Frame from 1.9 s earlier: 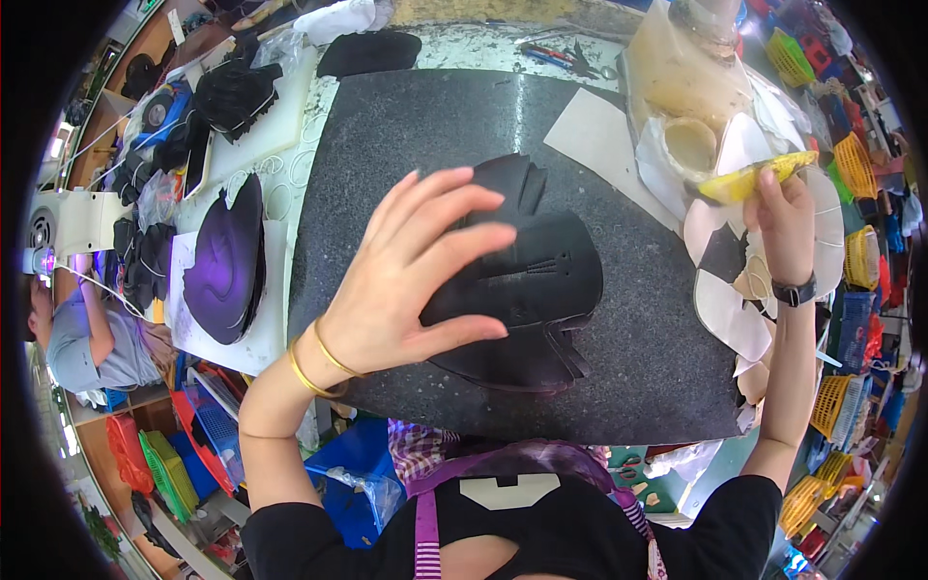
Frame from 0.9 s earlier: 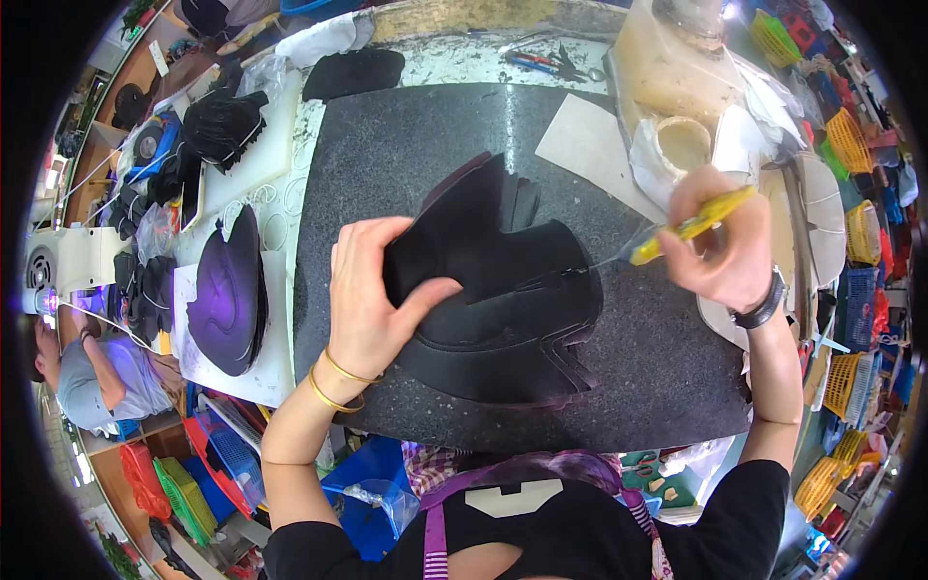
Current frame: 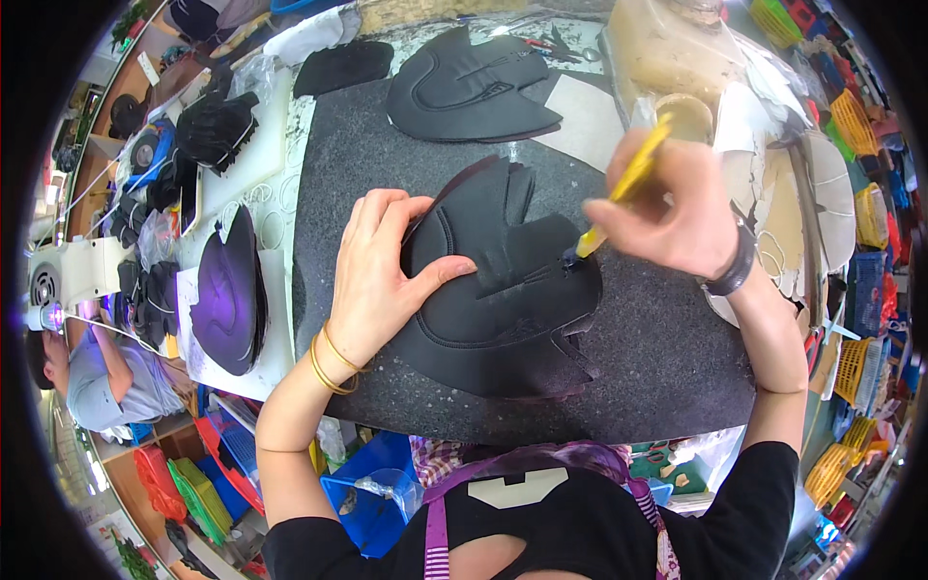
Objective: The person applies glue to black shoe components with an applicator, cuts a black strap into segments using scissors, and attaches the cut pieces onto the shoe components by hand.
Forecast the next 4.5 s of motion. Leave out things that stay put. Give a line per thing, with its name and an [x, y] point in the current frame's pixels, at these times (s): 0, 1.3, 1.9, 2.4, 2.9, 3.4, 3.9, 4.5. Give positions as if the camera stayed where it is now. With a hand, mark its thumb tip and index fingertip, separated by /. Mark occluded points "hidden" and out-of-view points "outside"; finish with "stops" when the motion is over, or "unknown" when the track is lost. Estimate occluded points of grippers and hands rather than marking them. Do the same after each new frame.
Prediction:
yellow glue brush: [626, 186] [643, 190] [650, 204] [640, 215] [675, 215] [659, 211] [620, 207] [653, 212]
black shoe upper: [496, 275] [444, 89] hidden hidden hidden hidden hidden hidden
black shoe upper: hidden [501, 280] [379, 101] [379, 101] hidden hidden hidden hidden
black shoe upper: hidden hidden [490, 285] [493, 282] [436, 197] [333, 164] [333, 164] hidden
black shoe upper: hidden hidden hidden hidden [518, 339] [518, 339] [493, 284] [307, 191]
left hand: [469, 268]/[427, 208] [485, 278]/[445, 198] [395, 180]/[354, 128] [472, 282]/[430, 210] [373, 164]/[361, 141] [289, 142]/[254, 95] [458, 275]/[420, 213] [283, 173]/[245, 134]
right hand: [592, 211]/[647, 201] [614, 209]/[658, 204] [637, 220]/[655, 214] [629, 230]/[650, 219] [646, 228]/[670, 217] [629, 218]/[657, 215] [587, 230]/[643, 218] [617, 224]/[661, 228]

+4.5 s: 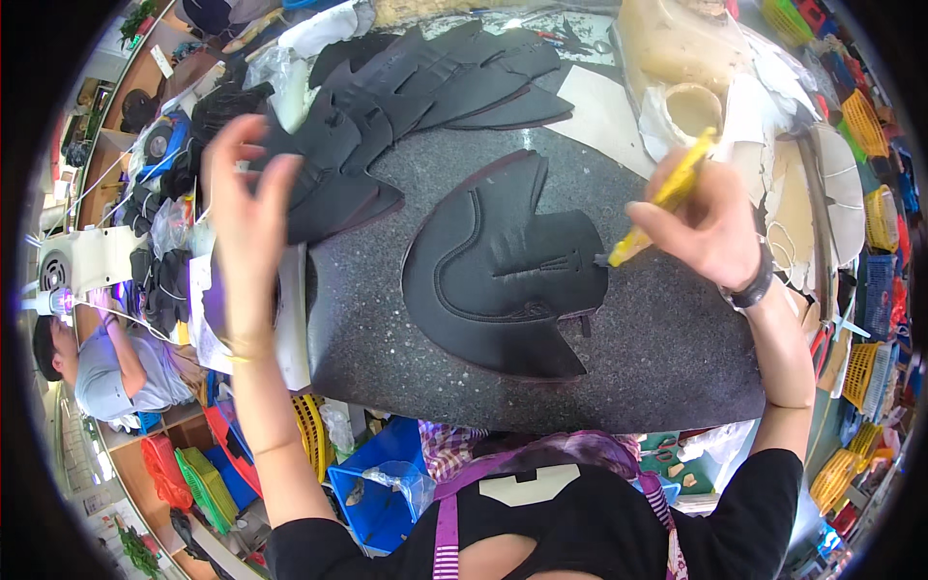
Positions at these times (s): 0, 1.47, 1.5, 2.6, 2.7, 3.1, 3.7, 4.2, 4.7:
yellow glue brush: [664, 197] [661, 203] [672, 201] [655, 204] [667, 200] [632, 215] [676, 219] [631, 195] [655, 210]
black shoe upper: hidden [496, 263] [469, 239] [364, 95] hidden hidden hidden hidden hidden
black shoe upper: hidden hidden hidden [496, 248] [392, 154] [340, 105] hidden hidden hidden
black shoe upper: hidden hidden hidden hidden [493, 290] [503, 268] [416, 176] [318, 119] [318, 119]
black shoe upper: hidden hidden hidden hidden hidden hidden [506, 305] [498, 265] [498, 255]
left hand: [297, 158]/[259, 120] [447, 239]/[408, 187] [428, 218]/[391, 176] [464, 227]/[433, 171] [336, 129]/[314, 91] [483, 265]/[457, 183] [379, 164]/[344, 126] [475, 272]/[445, 190] [463, 244]/[430, 191]
right hand: [629, 208]/[673, 214] [641, 215]/[668, 206] [654, 212]/[676, 206] [629, 223]/[668, 205] [634, 224]/[682, 217] [608, 243]/[649, 217] [643, 237]/[686, 226] [614, 224]/[650, 195] [628, 235]/[672, 208]

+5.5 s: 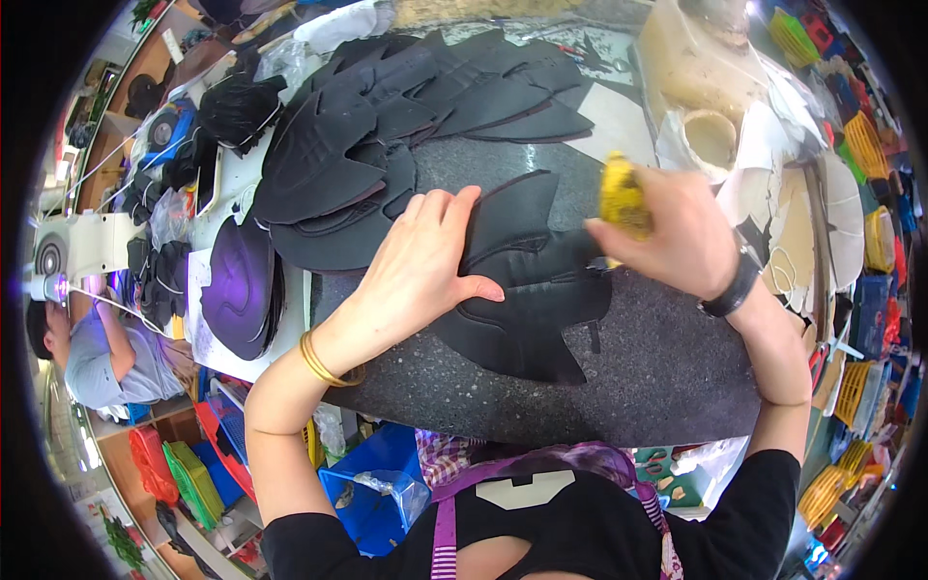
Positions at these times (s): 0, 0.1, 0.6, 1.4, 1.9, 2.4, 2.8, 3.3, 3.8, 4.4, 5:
yellow glue brush: [621, 203] [662, 206] [709, 185] [710, 188] [710, 188] [710, 188] [710, 188] [747, 143] [698, 242] [658, 237] [647, 247]
black shoe upper: [519, 278] [515, 277] [288, 196] [316, 207] [316, 207] [316, 207] [316, 207] [316, 207] [316, 207] [316, 207] hidden
stack of black shoe uppers: [242, 287] [242, 287] [242, 287] [237, 295] [171, 344] [424, 374] [424, 374] [504, 300] [504, 301] [506, 294] [501, 310]
left hand: [487, 292]/[477, 190] [486, 280]/[470, 183] [268, 178]/[263, 147] [205, 319]/[223, 310] [190, 366]/[157, 367] [398, 398]/[326, 316] [413, 394]/[339, 304] [501, 251]/[475, 171] [486, 284]/[446, 204] [478, 287]/[446, 211] [468, 281]/[431, 199]
right hand: [600, 227]/[633, 198] [636, 223]/[669, 197] [736, 207]/[729, 138] [285, 314]/[252, 307] [361, 369]/[282, 336] [527, 387]/[540, 245] [734, 230]/[722, 177] [742, 142]/[742, 156] [711, 213]/[701, 225] [623, 245]/[655, 237] [624, 258]/[646, 253]

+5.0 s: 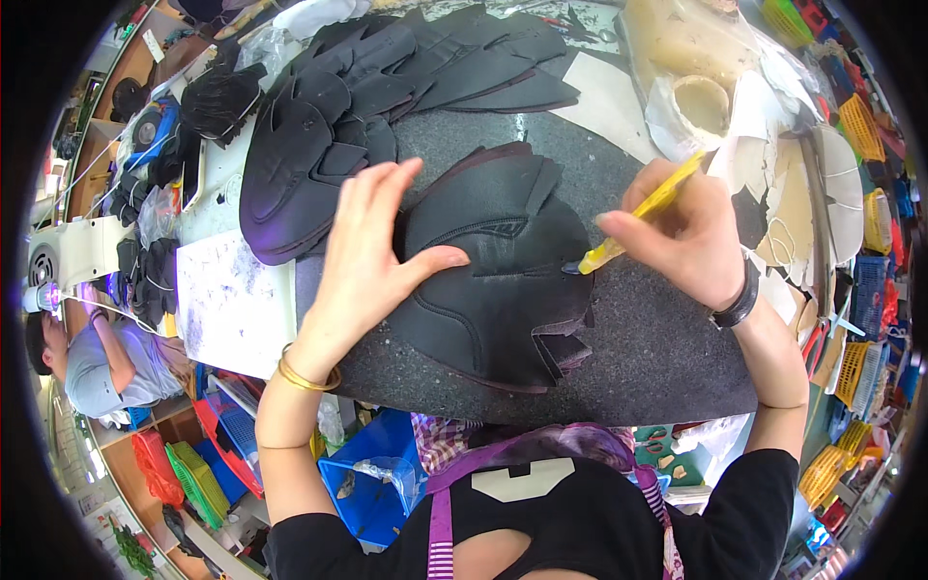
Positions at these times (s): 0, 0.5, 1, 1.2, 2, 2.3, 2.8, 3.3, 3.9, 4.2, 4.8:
yellow glue brush: [642, 212] [656, 214] [629, 232] [661, 231] [654, 206] [648, 209] [655, 214] [653, 165] [593, 179] [568, 171] [647, 182]
black shoe upper: [490, 268] [477, 241] [294, 188] [294, 188] hidden hidden hidden hidden hidden hidden hidden
black shoe upper: hidden hidden [494, 272] [486, 260] [302, 183] hidden hidden hidden hidden hidden hidden
black shoe upper: hidden hidden hidden hidden [489, 252] [307, 190] [298, 185] hidden hidden hidden hidden
black shoe upper: hidden hidden hidden hidden hidden [483, 267] [484, 254] [469, 199] [482, 201] [479, 197] [488, 161]
left hand: [458, 253]/[416, 170] [430, 243]/[387, 196] [469, 276]/[424, 185] [455, 260]/[405, 194] [459, 255]/[417, 180] [290, 184]/[248, 136] [446, 256]/[406, 204] [404, 184]/[398, 133] [487, 194]/[492, 111] [493, 192]/[498, 101] [484, 170]/[488, 95]
right hand: [620, 224]/[642, 219] [635, 221]/[660, 223] [597, 247]/[638, 240] [627, 238]/[661, 233] [634, 212]/[660, 209] [604, 225]/[670, 226] [630, 223]/[661, 218] [629, 171]/[650, 172] [549, 195]/[611, 191] [531, 188]/[589, 174] [604, 199]/[652, 184]

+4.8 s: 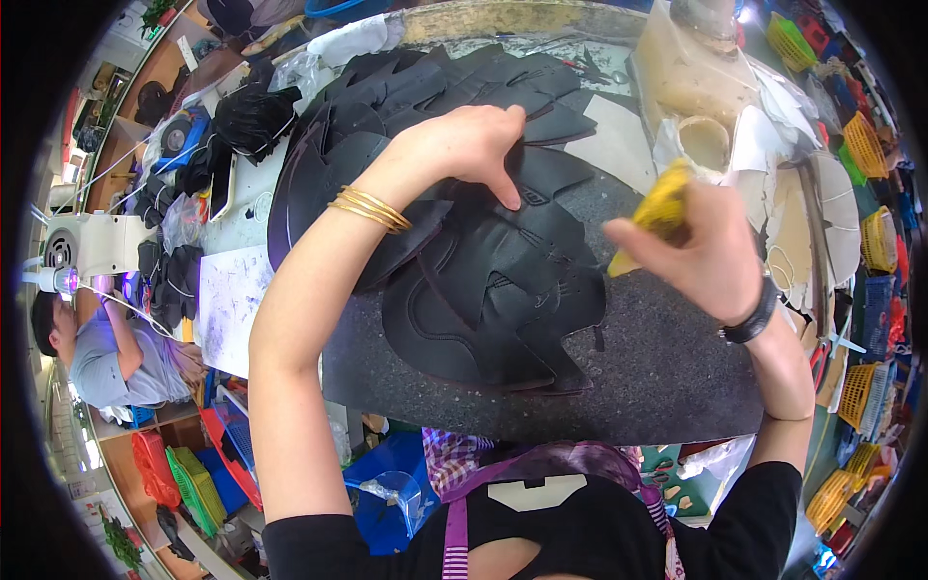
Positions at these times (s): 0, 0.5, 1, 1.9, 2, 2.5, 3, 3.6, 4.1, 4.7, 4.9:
yellow glue brush: [651, 217] [720, 131] [699, 232] [741, 133] [756, 139] [662, 214] [654, 238] [658, 282] [637, 297] [706, 283] [706, 270]
black shoe upper: [510, 196] [533, 150] [517, 167] [559, 254] [561, 288] [526, 301] [526, 294] [342, 217] [342, 217] [342, 217] hidden
black shoe upper: hidden hidden hidden hidden hidden hidden hidden [518, 319] [522, 308] [526, 313] [304, 136]
left hand: [506, 204]/[511, 134] [508, 175]/[513, 135] [503, 150]/[514, 117] [549, 301]/[580, 282] [498, 312]/[532, 298] [505, 292]/[483, 206] [504, 300]/[483, 206] [458, 382]/[477, 318] [502, 410]/[533, 341] [498, 369]/[497, 344] [169, 236]/[164, 202]
right hand: [614, 233]/[657, 219] [696, 125]/[730, 125] [676, 234]/[672, 214] [716, 129]/[745, 125] [730, 128]/[757, 131] [637, 217]/[652, 210] [639, 250]/[648, 225] [642, 297]/[659, 273] [624, 307]/[635, 284] [693, 291]/[706, 273] [687, 274]/[705, 256]

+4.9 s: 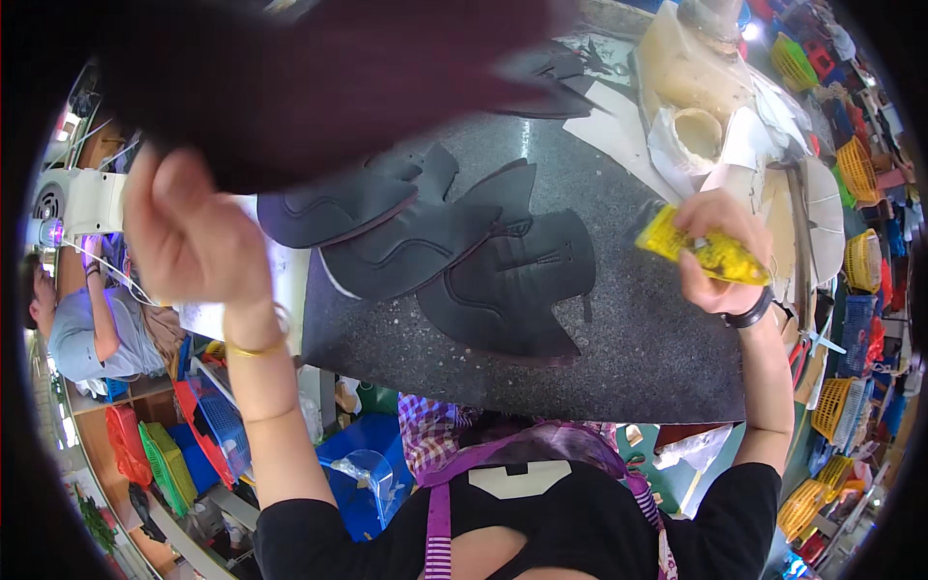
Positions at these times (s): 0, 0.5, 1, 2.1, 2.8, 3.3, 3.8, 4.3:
yellow glue brush: [700, 246] [656, 246] [745, 132] [704, 123] hidden hidden hidden hidden
stack of black shoe uppers: [508, 275] [523, 267] [517, 230] [421, 211] [421, 211] [421, 211] [421, 211] hidden
black shoe upper: [319, 80] [359, 159] [359, 159] hidden hidden hidden hidden hidden
translucent cone-shaped glue pot cap: outside outside outside [759, 48] [721, 73] [699, 52] [731, 91] [837, 351]
left hand: [169, 160]/[169, 127] [482, 373]/[520, 316] [459, 276]/[479, 254] [389, 293]/[384, 239] [521, 353]/[558, 364] [530, 397]/[570, 410] [550, 437]/[603, 428] [692, 418]/[706, 431]
right hand: [681, 250]/[700, 233] [642, 258]/[655, 235] [724, 118]/[756, 117] [734, 55]/[750, 53] [667, 102]/[705, 101] [659, 80]/[697, 76] [664, 162]/[679, 134] [702, 524]/[702, 518]

